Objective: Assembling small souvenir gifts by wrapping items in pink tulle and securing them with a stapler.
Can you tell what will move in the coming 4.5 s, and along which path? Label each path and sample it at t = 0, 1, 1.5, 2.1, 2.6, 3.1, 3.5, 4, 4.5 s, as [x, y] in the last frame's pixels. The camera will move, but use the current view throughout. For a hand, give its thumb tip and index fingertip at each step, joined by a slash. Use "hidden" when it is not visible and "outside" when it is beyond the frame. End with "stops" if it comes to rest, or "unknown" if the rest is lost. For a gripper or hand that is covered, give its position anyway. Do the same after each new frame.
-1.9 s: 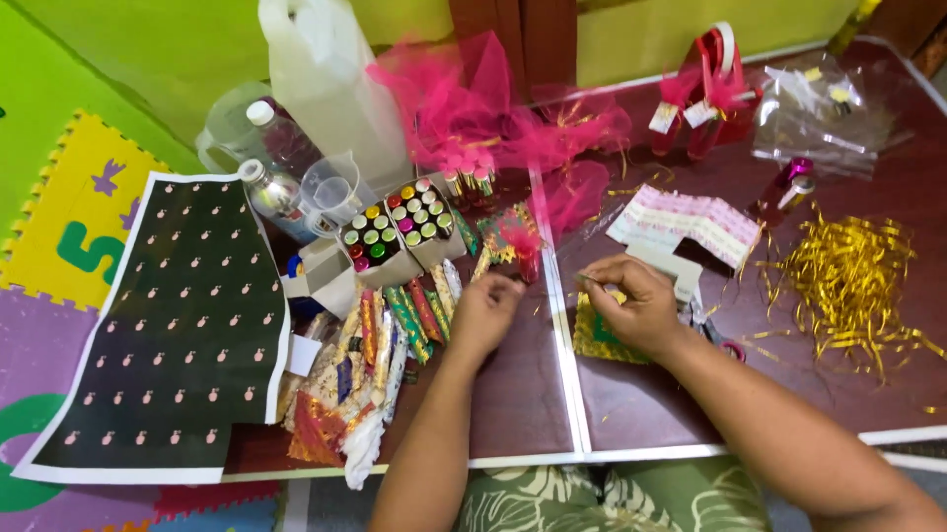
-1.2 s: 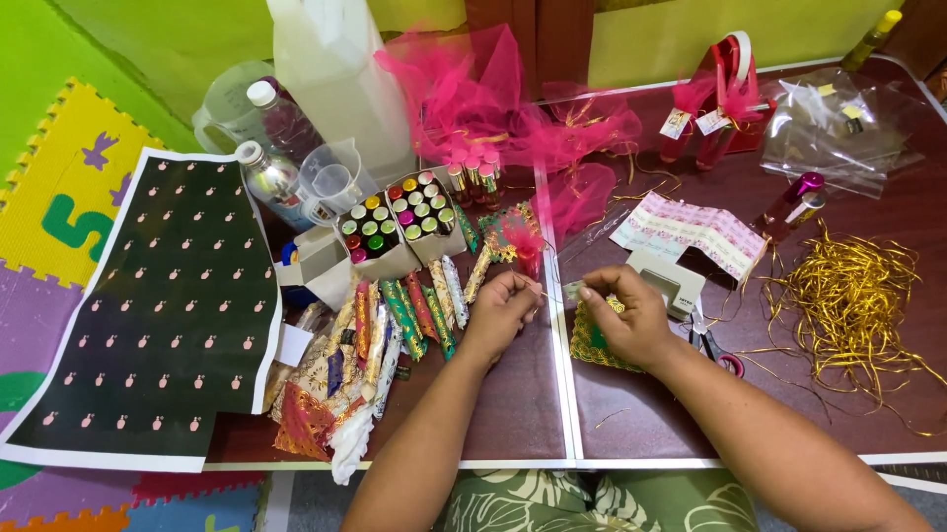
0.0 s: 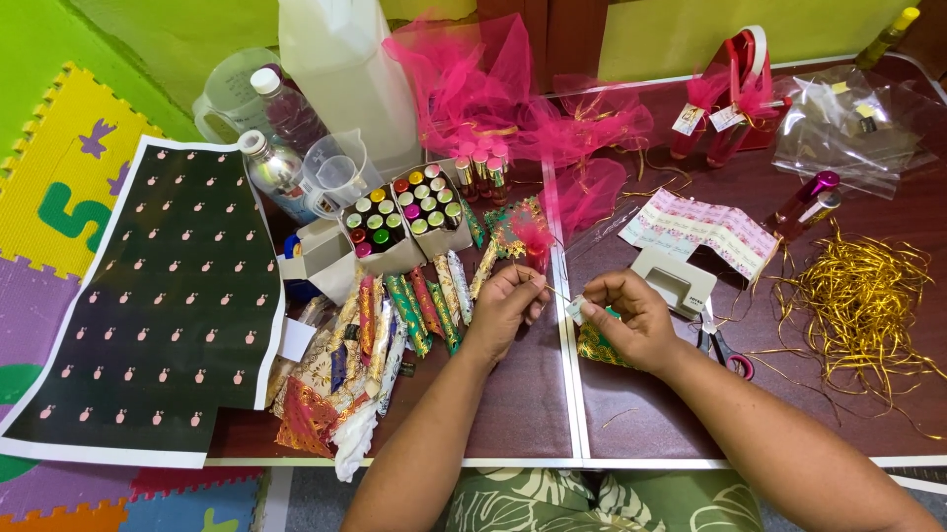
small paper gift tag: [577, 309] [577, 310] [570, 307] [573, 304] [568, 306] [571, 306] [554, 279] [542, 262] [538, 255]
left hand: [540, 278]/[541, 281] [546, 284]/[545, 286] [561, 297]/[562, 298] [563, 297]/[564, 295] [567, 295]/[568, 291] [564, 291]/[565, 288] [548, 270]/[550, 264] [529, 258]/[531, 254] [527, 251]/[523, 241]
right hand: [589, 307]/[589, 284] [588, 309]/[588, 285] [583, 308]/[583, 293] [580, 308]/[581, 294] [568, 314]/[568, 297] [577, 295]/[576, 295] [586, 292]/[583, 299] [580, 295]/[578, 303] [576, 305]/[576, 310]

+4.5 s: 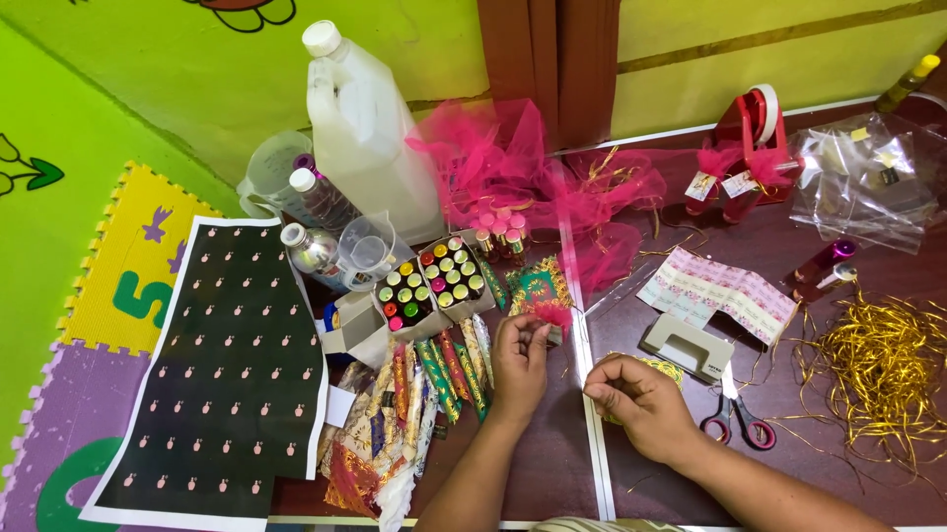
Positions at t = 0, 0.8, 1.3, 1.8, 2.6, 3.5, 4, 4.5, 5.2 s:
left hand: [543, 330]/[539, 320] [567, 343]/[565, 343] [560, 344]/[561, 330] [555, 340]/[559, 323] [548, 336]/[554, 324] [544, 328]/[549, 321] stops
right hand: [591, 388]/[592, 392] [582, 399]/[585, 404] [593, 349]/[584, 357] [581, 325]/[575, 318] [578, 355]/[574, 348] [561, 327]/[555, 321] [559, 321]/[553, 314] stops

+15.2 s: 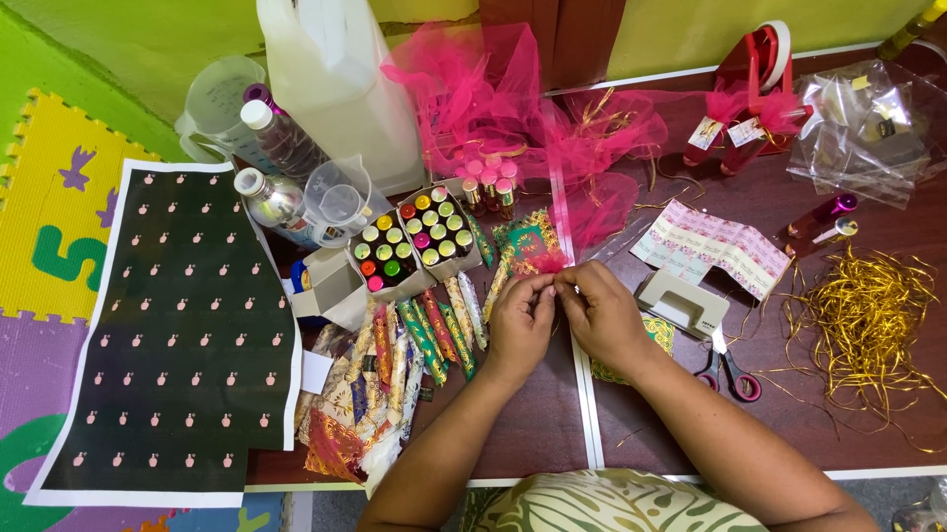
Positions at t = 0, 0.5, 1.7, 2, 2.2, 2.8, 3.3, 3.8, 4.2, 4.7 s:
left hand: [550, 288]/[554, 277] [547, 289]/[554, 279] [548, 287]/[550, 280] [546, 282]/[552, 280] [545, 283]/[549, 282] [552, 287]/[557, 281] [551, 287]/[555, 283] [546, 288]/[550, 283] [545, 286]/[548, 281] [558, 303]/[538, 290]
right hand: [560, 286]/[556, 280] [560, 284]/[553, 285] [563, 285]/[552, 281] [565, 283]/[556, 279] [567, 284]/[559, 279] [567, 288]/[565, 282] [566, 291]/[564, 285] [565, 291]/[563, 286] [566, 291]/[562, 285] [586, 287]/[579, 278]

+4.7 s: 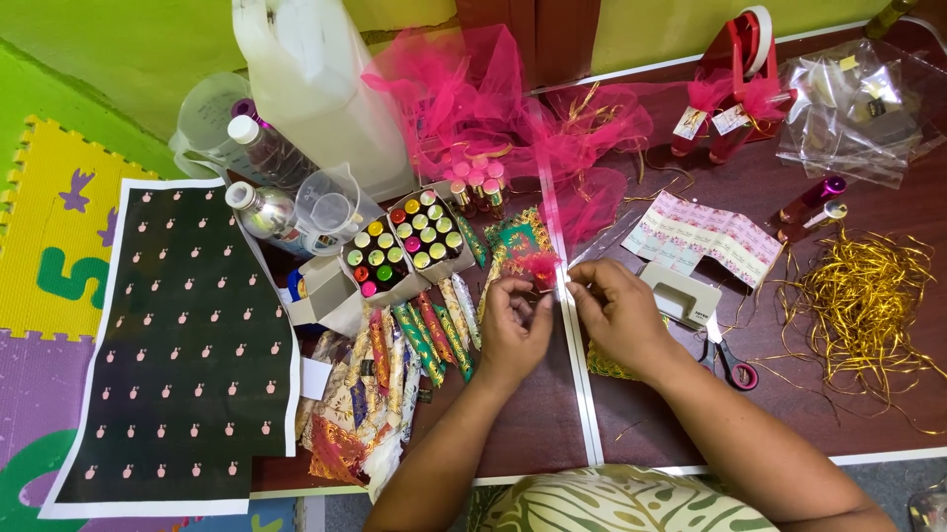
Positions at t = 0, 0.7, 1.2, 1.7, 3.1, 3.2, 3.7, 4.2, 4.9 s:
small paper gift tag: [542, 291] [547, 292] [543, 305] [622, 368] [616, 348] [615, 345] [631, 336] [626, 335] [621, 336]
small bottle wrapped in pink tulle with gold tie: [540, 273] [540, 273] [557, 277] [634, 363] [629, 353] [633, 355] [648, 358] [645, 355] [639, 356]
left hand: [549, 302]/[529, 290] [555, 306]/[537, 301] [543, 315]/[542, 315] [615, 383]/[609, 395] [614, 366]/[616, 371] [617, 360]/[615, 361] [615, 343]/[614, 346] [607, 336]/[608, 337] [625, 346]/[613, 333]
right hand: [575, 284]/[568, 276] [580, 281]/[576, 273] [616, 268]/[613, 253] [675, 303]/[674, 292] [638, 374]/[639, 366] [645, 366]/[646, 361] [668, 316]/[658, 310] [682, 321]/[667, 304] [649, 322]/[647, 316]

